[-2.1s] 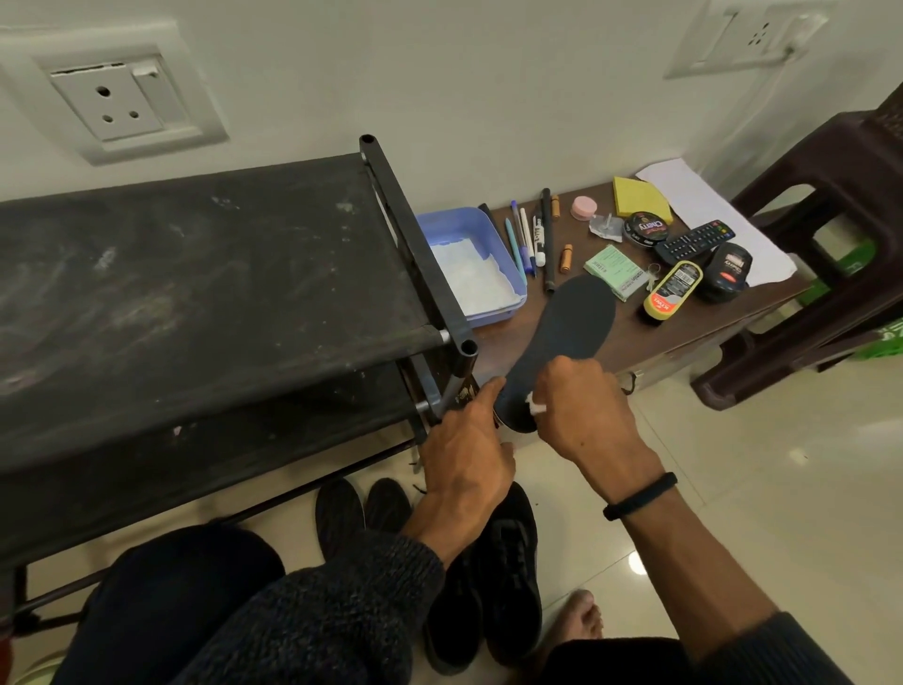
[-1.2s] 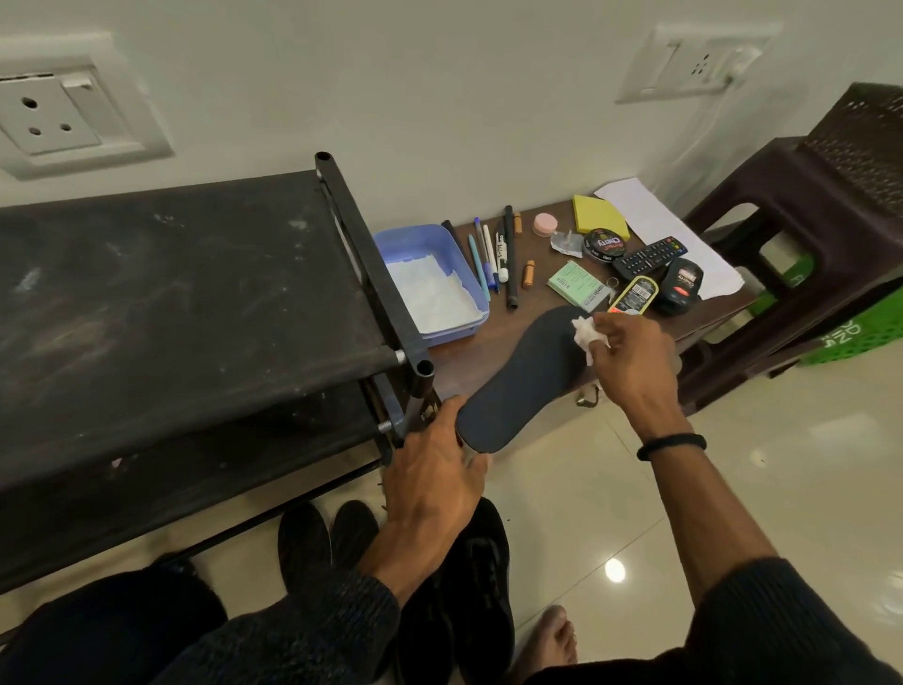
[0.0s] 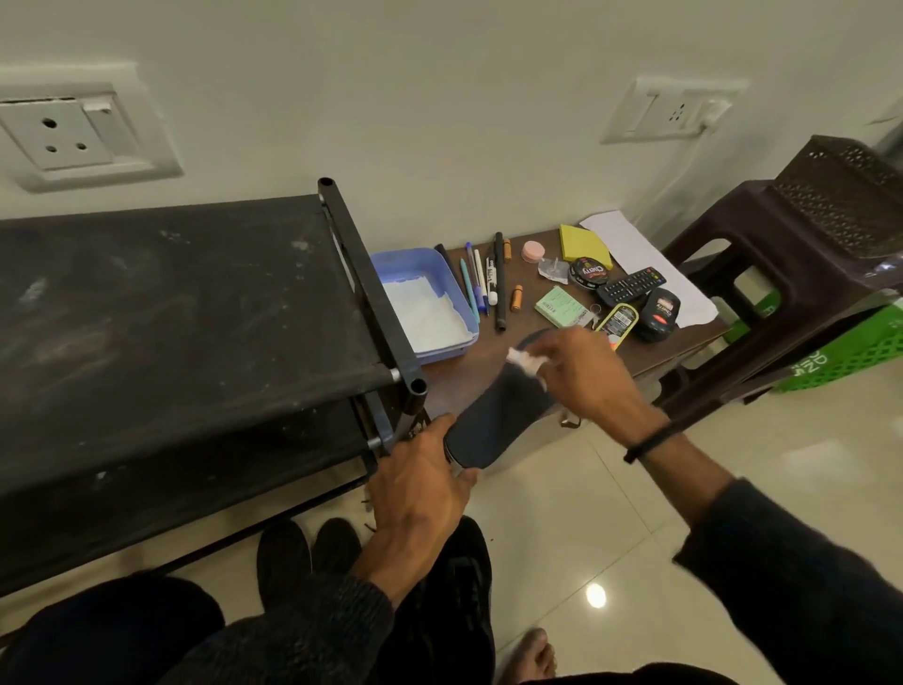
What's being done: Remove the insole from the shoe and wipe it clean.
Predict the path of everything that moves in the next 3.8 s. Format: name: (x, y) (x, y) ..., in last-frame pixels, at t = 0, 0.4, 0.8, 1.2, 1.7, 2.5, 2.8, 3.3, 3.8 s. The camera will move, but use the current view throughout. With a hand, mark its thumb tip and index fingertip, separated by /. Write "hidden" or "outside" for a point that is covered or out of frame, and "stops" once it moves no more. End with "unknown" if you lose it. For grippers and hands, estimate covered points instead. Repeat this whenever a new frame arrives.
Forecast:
plain dark insole: (505, 404) (511, 400) (506, 395) (519, 396) (519, 395) (538, 423) (533, 540) outside outside
crumpled white wipe: (525, 362) (555, 341) (510, 408) (465, 446) (543, 426) (576, 491) (606, 495) (436, 602) (332, 618)
left hand: (480, 465)/(456, 413) (484, 465)/(449, 407) (481, 465)/(453, 411) (460, 454)/(456, 414) (498, 461)/(457, 413) (500, 478)/(489, 467) (515, 593)/(484, 561) outside outside
right hand: (541, 368)/(526, 348) (568, 349)/(567, 334) (518, 435)/(524, 409) (470, 468)/(477, 469) (546, 454)/(530, 422) (568, 506)/(562, 488) (612, 514)/(601, 493) (443, 619)/(446, 591) (334, 622)/(339, 597)

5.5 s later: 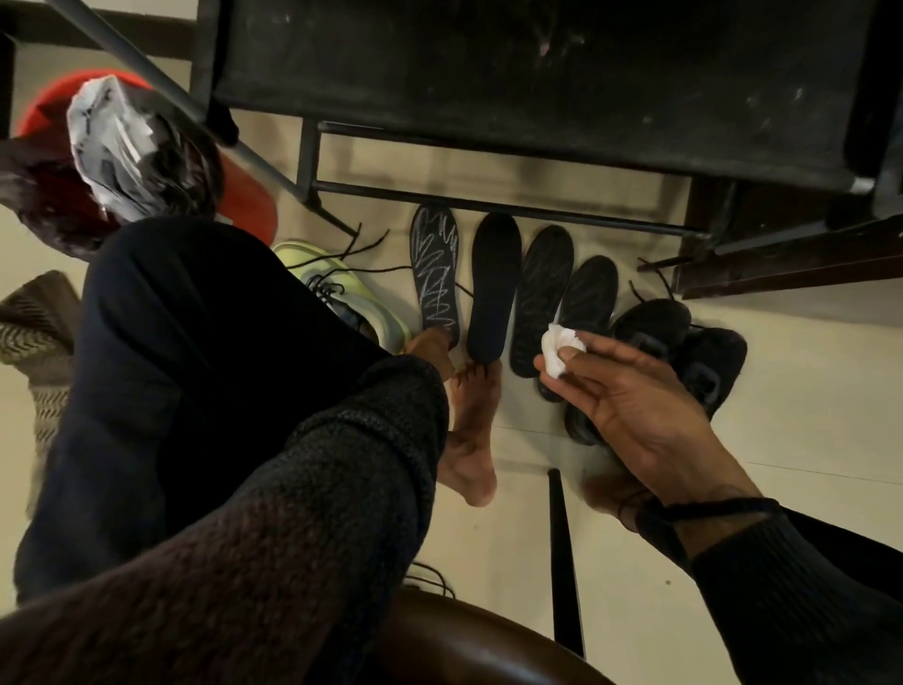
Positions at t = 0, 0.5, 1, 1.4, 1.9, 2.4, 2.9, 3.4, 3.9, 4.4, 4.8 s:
dark insole with white scribbles: (436, 275) (437, 260) (470, 252) (829, 546) hidden outside outside outside outside outside outside
crumpled white wipe: (560, 349) (561, 352) (616, 290) outside hidden outside outside outside outside outside outside
left hand: (459, 355)/(451, 342) (441, 326)/(429, 321) (494, 264)/(486, 279) (790, 531)/(727, 500) unknown
right hand: (573, 356)/(564, 336) (570, 358)/(565, 337) (624, 304)/(612, 271) outside unknown

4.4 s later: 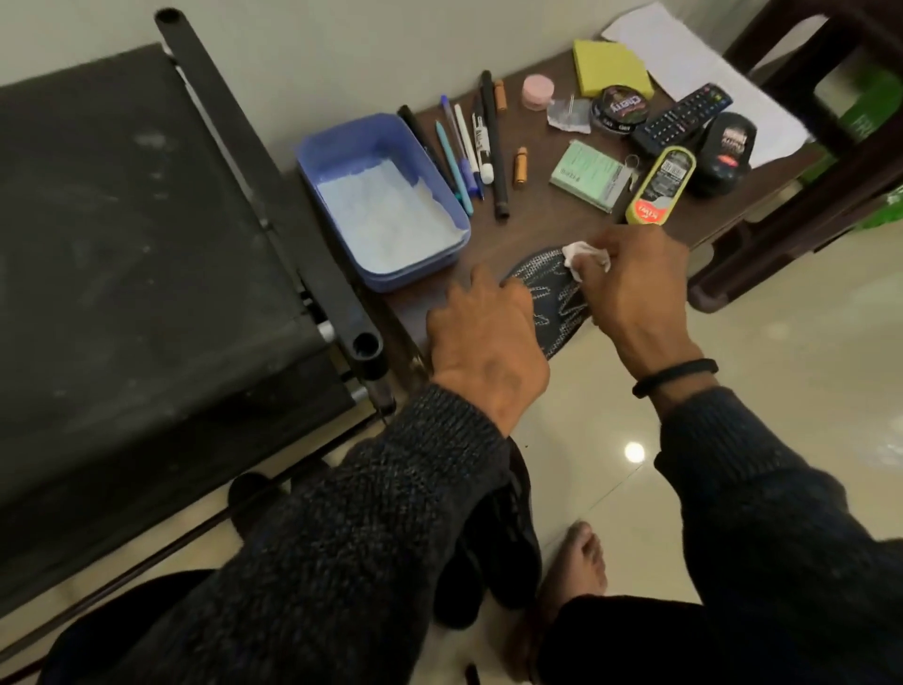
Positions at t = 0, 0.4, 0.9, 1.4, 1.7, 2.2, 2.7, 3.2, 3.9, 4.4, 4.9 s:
dark insole with white scribbles: (539, 311) (538, 314) (539, 314) (539, 314) (541, 310) (545, 305) (540, 298) (543, 288) (548, 272) (524, 296) (518, 292)
crumpled white wipe: (584, 258) (540, 264) (566, 264) (593, 264) (597, 289) (597, 286) (568, 302) (566, 320) (592, 278) (574, 290) (545, 293)
left hand: (537, 350)/(512, 287) (537, 358)/(515, 298) (541, 363)/(513, 305) (544, 366)/(501, 278) (547, 363)/(501, 275) (548, 362)/(502, 275) (553, 360)/(502, 273) (556, 356)/(505, 273) (564, 319)/(518, 228) (515, 370)/(480, 312) (511, 376)/(477, 293)
right hand: (579, 249)/(583, 250) (541, 253)/(539, 248) (501, 262)/(502, 267) (586, 258)/(579, 251) (590, 288)/(580, 273) (593, 278)/(584, 267) (554, 303)/(543, 289) (551, 324)/(539, 306) (585, 273)/(578, 260) (570, 284)/(567, 279) (533, 292)/(528, 289)

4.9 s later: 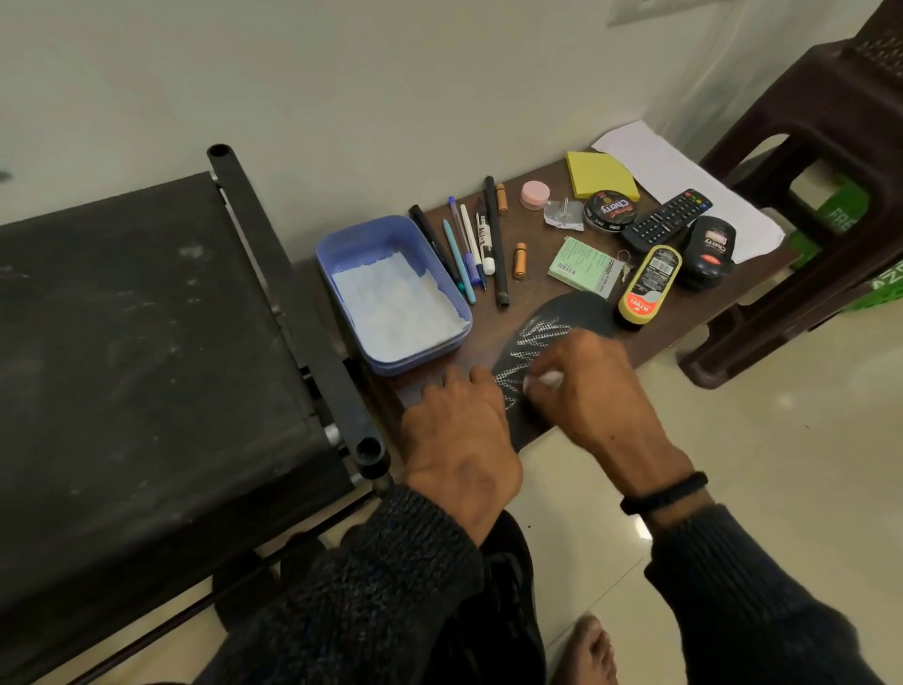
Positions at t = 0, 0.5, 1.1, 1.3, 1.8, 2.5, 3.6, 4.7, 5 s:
dark insole with white scribbles: (516, 381) (538, 345) (549, 332) (552, 333) (523, 384) (525, 384) (521, 396) (525, 387) (530, 383)
crumpled white wipe: (543, 380) (518, 401) (501, 403) (501, 393) (585, 328) (567, 312) (514, 372) (558, 390) (598, 323)
left hand: (510, 465)/(477, 380) (506, 458)/(478, 376) (515, 470)/(460, 371) (513, 469)/(469, 362) (506, 462)/(483, 369) (507, 464)/(484, 368) (517, 466)/(467, 368) (506, 452)/(481, 355) (508, 454)/(479, 359)
right hand: (532, 380)/(526, 375) (508, 405)/(494, 399) (488, 419)/(484, 381) (487, 402)/(484, 376) (586, 324)/(596, 304) (572, 307)/(576, 294) (510, 370)/(513, 310) (557, 387)/(542, 373) (604, 331)/(597, 311)

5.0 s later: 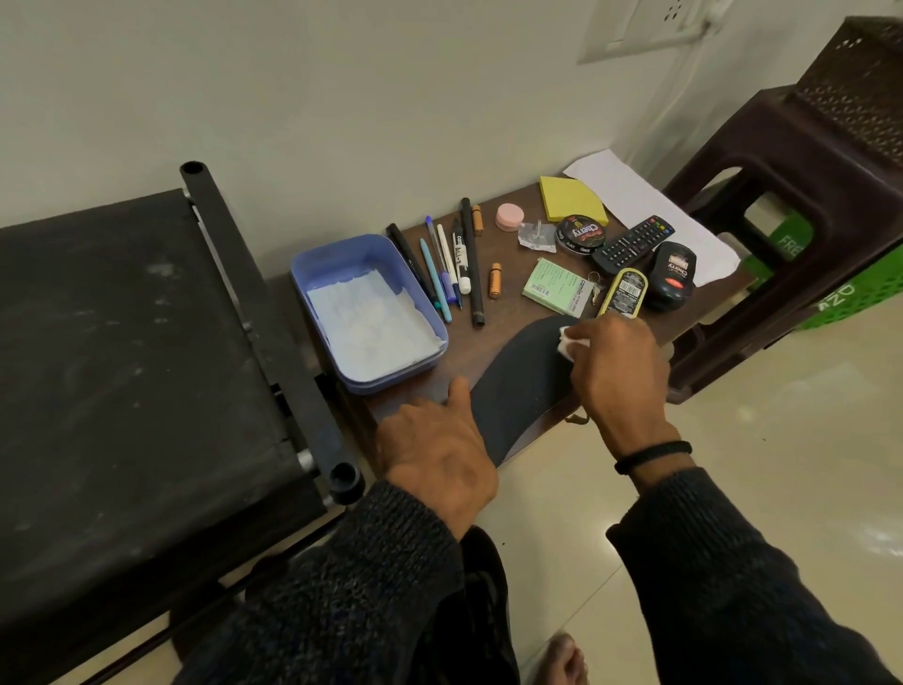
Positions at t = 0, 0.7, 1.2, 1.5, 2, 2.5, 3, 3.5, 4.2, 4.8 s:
dark insole with white scribbles: (505, 401) (500, 412) (488, 408) (478, 403) (483, 398) (502, 391) (477, 408) (495, 393) (487, 391) (498, 383)
crumpled white wipe: (570, 342) (534, 349) (517, 367) (512, 352) (464, 383) (480, 383) (497, 383) (443, 457) (423, 446) (420, 424)
left hand: (483, 473)/(455, 377) (490, 482)/(453, 403) (478, 673)/(443, 525) (481, 612)/(429, 482) (467, 596)/(426, 469) (442, 592)/(424, 483) (454, 600)/(428, 474) (433, 602)/(425, 468) (424, 604)/(420, 470) (430, 595)/(416, 467)
right hand: (576, 349)/(569, 330) (546, 352)/(529, 336) (528, 370)/(517, 355) (524, 356)/(516, 341) (476, 387)/(465, 365) (420, 412)/(403, 420) (502, 394)/(503, 375) (437, 468)/(441, 461) (435, 455)/(423, 441) (432, 423)/(414, 410)

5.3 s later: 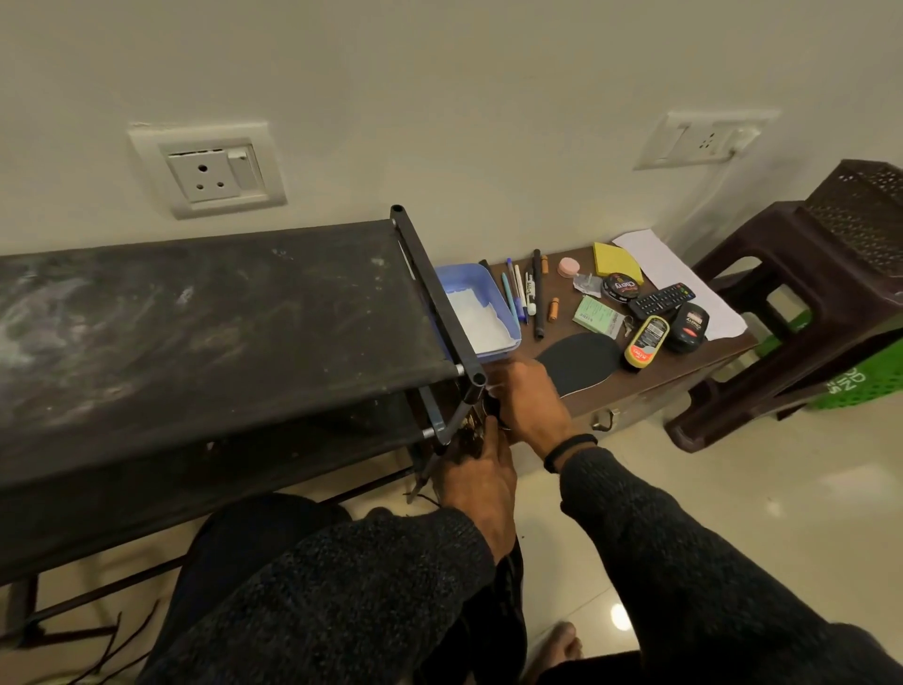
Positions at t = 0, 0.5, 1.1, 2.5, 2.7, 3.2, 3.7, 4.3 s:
dark insole with white scribbles: (557, 369) (550, 375) (553, 376) (544, 380) (542, 380) (537, 386) (557, 367) (545, 380)
crumpled white wipe: (491, 388) (498, 421) (511, 434) (589, 333) (575, 333) (541, 354) (495, 399) (602, 343)
left hand: (496, 517)/(495, 417) (507, 531)/(497, 429) (495, 522)/(497, 430) (496, 452)/(493, 412) (527, 427)/(503, 408) (499, 462)/(505, 419) (506, 468)/(502, 463) (498, 486)/(499, 413)
right hand: (499, 389)/(488, 371) (502, 427)/(490, 416) (514, 433)/(502, 427) (598, 329)/(601, 324) (580, 337)/(582, 332) (547, 363)/(541, 347) (498, 408)/(490, 394) (610, 346)/(608, 337)

